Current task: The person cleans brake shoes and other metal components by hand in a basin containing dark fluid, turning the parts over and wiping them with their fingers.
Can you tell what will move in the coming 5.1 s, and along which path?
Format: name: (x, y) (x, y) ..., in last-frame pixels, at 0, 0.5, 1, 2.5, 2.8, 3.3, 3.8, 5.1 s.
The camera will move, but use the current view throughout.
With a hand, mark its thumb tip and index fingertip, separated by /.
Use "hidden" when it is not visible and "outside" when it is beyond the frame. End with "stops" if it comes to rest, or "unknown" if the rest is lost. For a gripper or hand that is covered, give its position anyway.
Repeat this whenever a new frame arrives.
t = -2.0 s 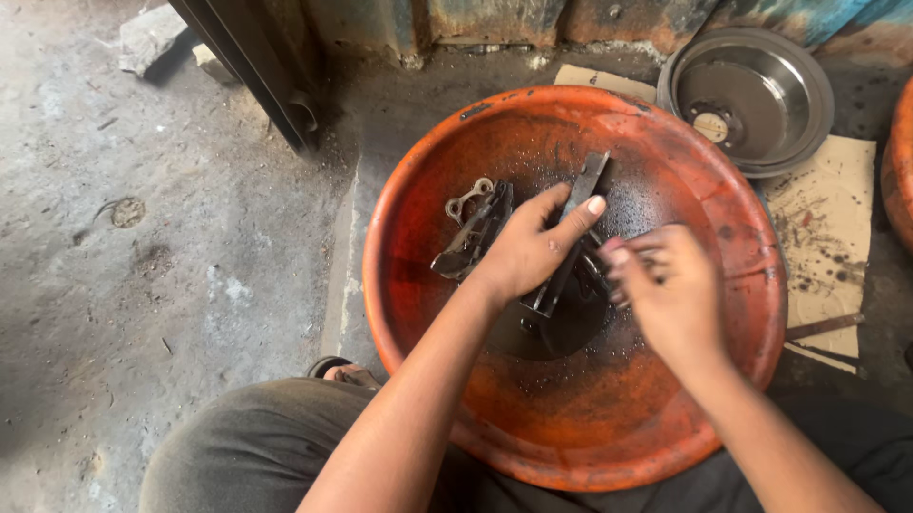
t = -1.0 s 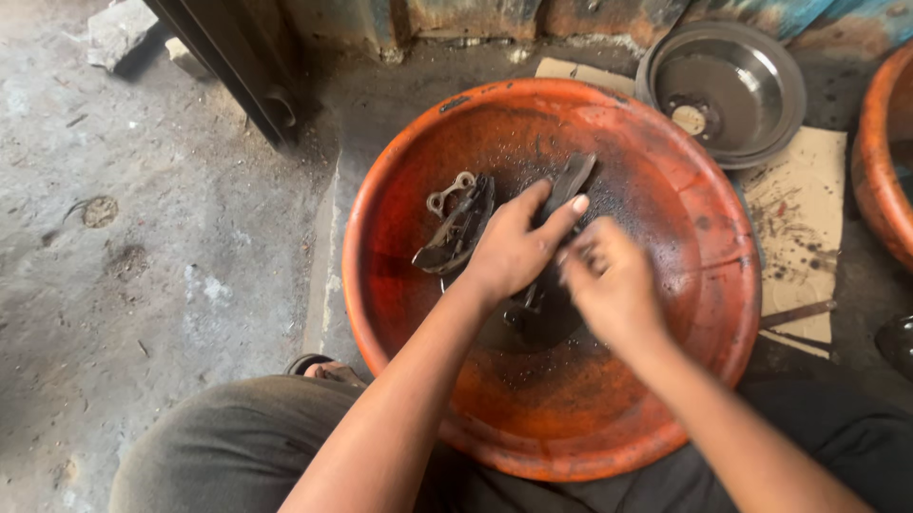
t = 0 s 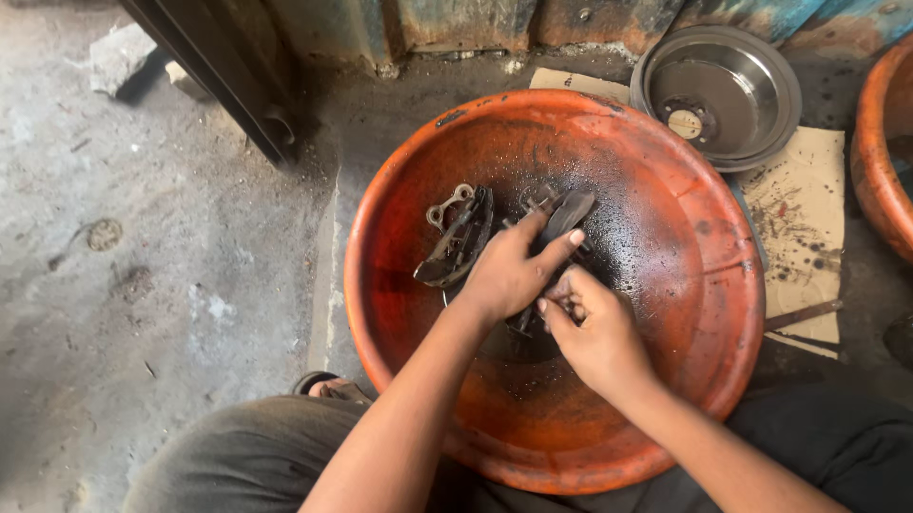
curved dark metal brake shoe: (553, 245) (557, 247) (553, 249) (543, 252) (548, 249) (514, 229) (549, 264) (580, 273)
small red piece of sandpaper: (544, 302) (552, 291) (562, 280) (572, 277) (568, 283) (587, 314) (557, 294) (609, 256)
left hand: (576, 240)/(553, 230) (577, 239)/(555, 237) (577, 240)/(558, 242) (561, 222)/(558, 207) (569, 224)/(555, 208) (531, 199)/(521, 192) (572, 242)/(566, 244) (595, 273)/(587, 261)
right hand: (543, 303)/(554, 305) (556, 294)/(566, 303) (562, 272)/(567, 279) (575, 282)/(577, 272) (566, 289)/(570, 279) (587, 319)/(593, 317) (553, 299)/(569, 288) (606, 251)/(623, 250)

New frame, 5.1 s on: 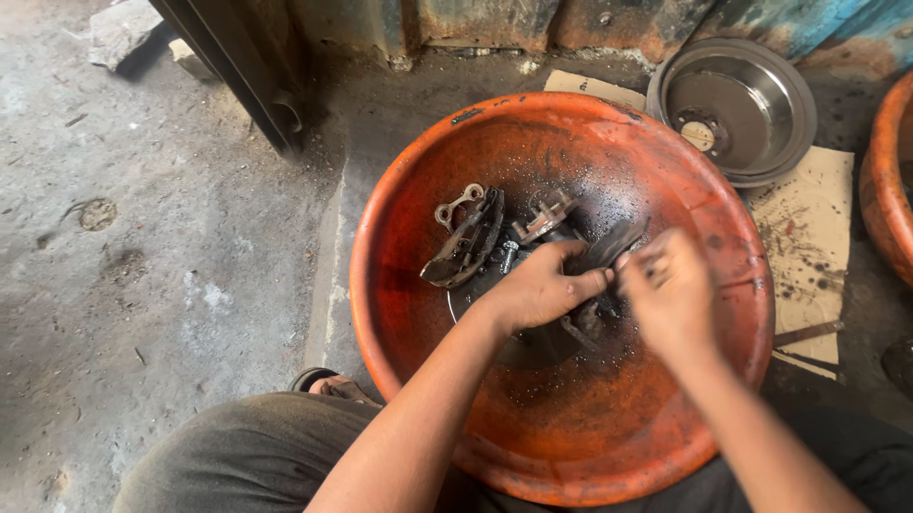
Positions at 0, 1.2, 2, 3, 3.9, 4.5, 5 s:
curved dark metal brake shoe: (596, 278) (584, 280) (581, 272) (595, 281) (593, 270) (575, 250) (582, 246)
small red piece of sandpaper: (625, 262) hidden (668, 226) (652, 238) (620, 256) hidden hidden
left hand: (614, 279)/(603, 266) (595, 278)/(579, 279) (590, 283)/(565, 257) (596, 269)/(602, 291) (600, 271)/(586, 254) (580, 258)/(565, 228) (590, 256)/(569, 216)
right hand: (622, 256)/(640, 257) (604, 280)/(613, 279) (678, 223)/(696, 222) (662, 234)/(680, 228) (624, 250)/(637, 257) (583, 303)/(587, 295) (590, 272)/(594, 261)

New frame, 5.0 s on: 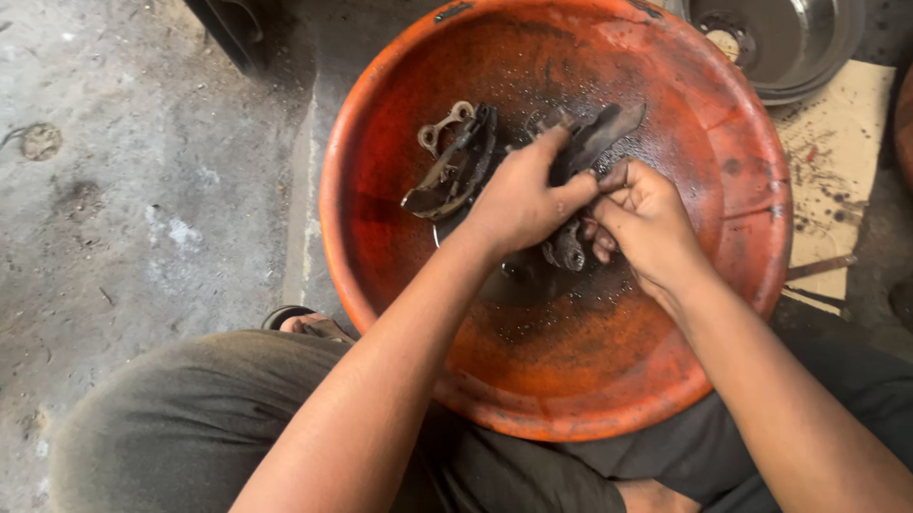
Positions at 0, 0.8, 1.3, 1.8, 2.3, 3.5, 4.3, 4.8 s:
curved dark metal brake shoe: (582, 171) (573, 184) (578, 181) (577, 179) (557, 172) (573, 169) (569, 186) (582, 179)
small red piece of sandpaper: hidden hidden hidden hidden hidden (573, 218) (578, 211) (614, 171)
left hand: (591, 181)/(569, 139) (588, 192)/(566, 152) (590, 181)/(561, 132) (597, 179)/(578, 144) (571, 177)/(557, 145) (588, 168)/(576, 147) (584, 182)/(576, 174) (582, 178)/(578, 172)
right hand: (590, 202)/(595, 189) (586, 202)/(588, 183) (579, 225)/(570, 200) (588, 217)/(592, 202) (557, 237)/(565, 234) (572, 221)/(583, 214) (573, 208)/(586, 215) (616, 160)/(631, 168)

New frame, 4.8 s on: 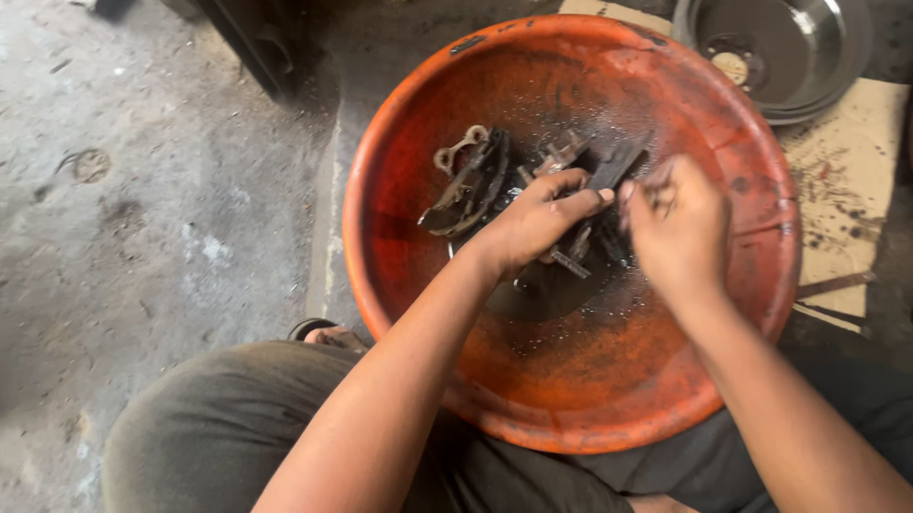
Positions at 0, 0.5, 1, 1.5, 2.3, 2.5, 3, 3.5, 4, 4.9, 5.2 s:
curved dark metal brake shoe: (595, 202) (591, 204) (600, 218) (603, 222) (593, 225) (584, 223) (591, 221) (591, 212) (587, 214) (547, 172) (526, 143)
small red piece of sandpaper: (626, 195) (622, 192) (667, 200) (678, 161) (675, 190) (660, 196) (619, 194) (770, 161) (723, 182) (830, 192) (818, 270)
left hand: (595, 202)/(592, 195) (599, 203)/(600, 217) (610, 212)/(607, 232) (610, 219)/(602, 235) (604, 234)/(578, 210) (593, 234)/(564, 204) (602, 217)/(585, 203) (582, 196)/(586, 202) (586, 200)/(583, 196) (548, 153)/(551, 159) (524, 127)/(526, 143)
right hand: (628, 185)/(643, 192) (630, 190)/(644, 193) (677, 196)/(693, 204) (671, 158)/(691, 168) (686, 182)/(681, 171) (671, 196)/(670, 177) (633, 193)/(629, 177) (792, 165)/(788, 155) (753, 185)/(737, 168) (804, 199)/(824, 195) (731, 210)/(747, 192)

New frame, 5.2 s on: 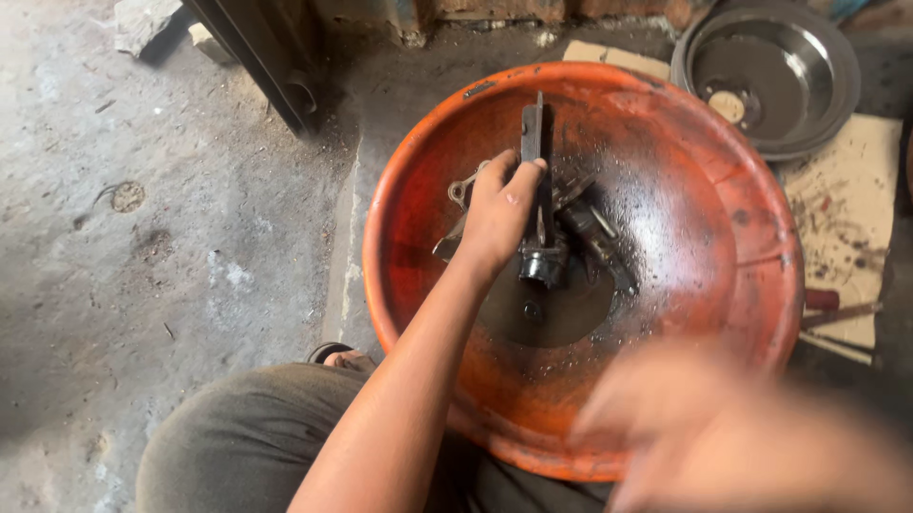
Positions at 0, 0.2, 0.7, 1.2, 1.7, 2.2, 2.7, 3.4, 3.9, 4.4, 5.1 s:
curved dark metal brake shoe: (536, 178) (540, 178) (556, 196) (617, 254) (609, 216) (607, 238) (605, 244) (597, 217) (617, 211) (653, 207) (775, 170)
dirty grey cloth rag: hidden hidden hidden (667, 256) (631, 289) (719, 251) (684, 240) hidden hidden hidden hidden
left hand: (535, 164)/(536, 178) (538, 166)/(539, 171) (559, 184)/(566, 193) (632, 244)/(623, 251) (616, 211)/(610, 220) (619, 229)/(608, 250) (615, 230)/(608, 243) (610, 212)/(592, 194) (600, 170)/(580, 170) (526, 153)/(573, 164) (392, 214)/(377, 220)
right hand: (731, 245)/(746, 229) (650, 261)/(669, 239) (689, 229)/(727, 211) (669, 231)/(696, 212) (630, 269)/(622, 238) (753, 224)/(760, 211) (720, 213)/(736, 193) (674, 316)/(643, 270) (681, 258)/(647, 247) (715, 256)/(678, 239) (832, 219)/(789, 205)

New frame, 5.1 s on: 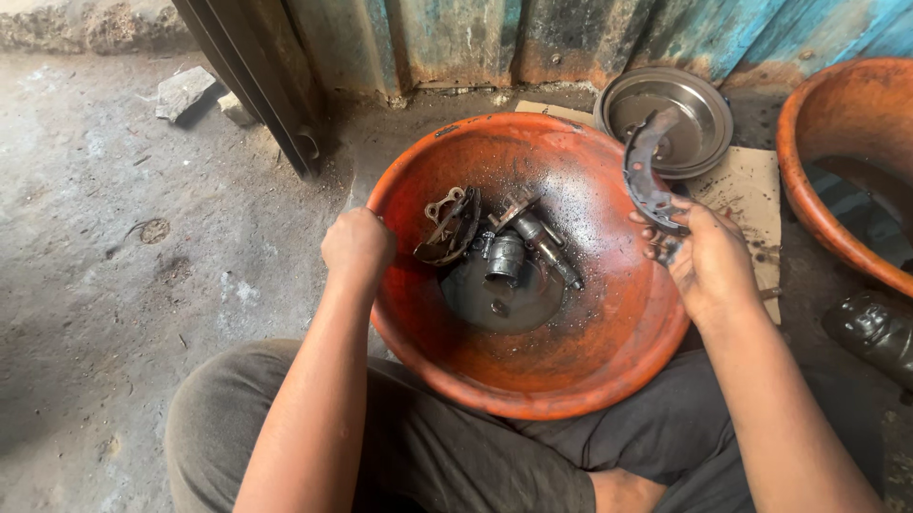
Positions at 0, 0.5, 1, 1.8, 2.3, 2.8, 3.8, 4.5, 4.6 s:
curved dark metal brake shoe: (642, 174) (581, 209) (473, 256) (492, 260) (534, 254) (535, 216) (524, 216) (525, 225) (526, 227)
small red piece of sandpaper: (727, 296) (727, 296) (739, 268) (764, 206) (591, 234) (573, 225) (541, 211) hidden hidden
left hand: (378, 223)/(367, 230) (461, 253)/(442, 233) (487, 259)/(476, 270) (511, 242)/(515, 252) (514, 252)/(511, 251) (513, 226)/(518, 232) (503, 223)/(499, 225) (506, 226)/(504, 233) (507, 227)/(510, 236)
right hand: (682, 204)/(657, 198) (614, 239)/(593, 229) (686, 258)/(662, 252) (754, 212)/(773, 218) (589, 232)/(592, 224) (541, 236)/(533, 221) (546, 239)/(538, 227) (548, 227)/(541, 217) (534, 238)/(523, 227)

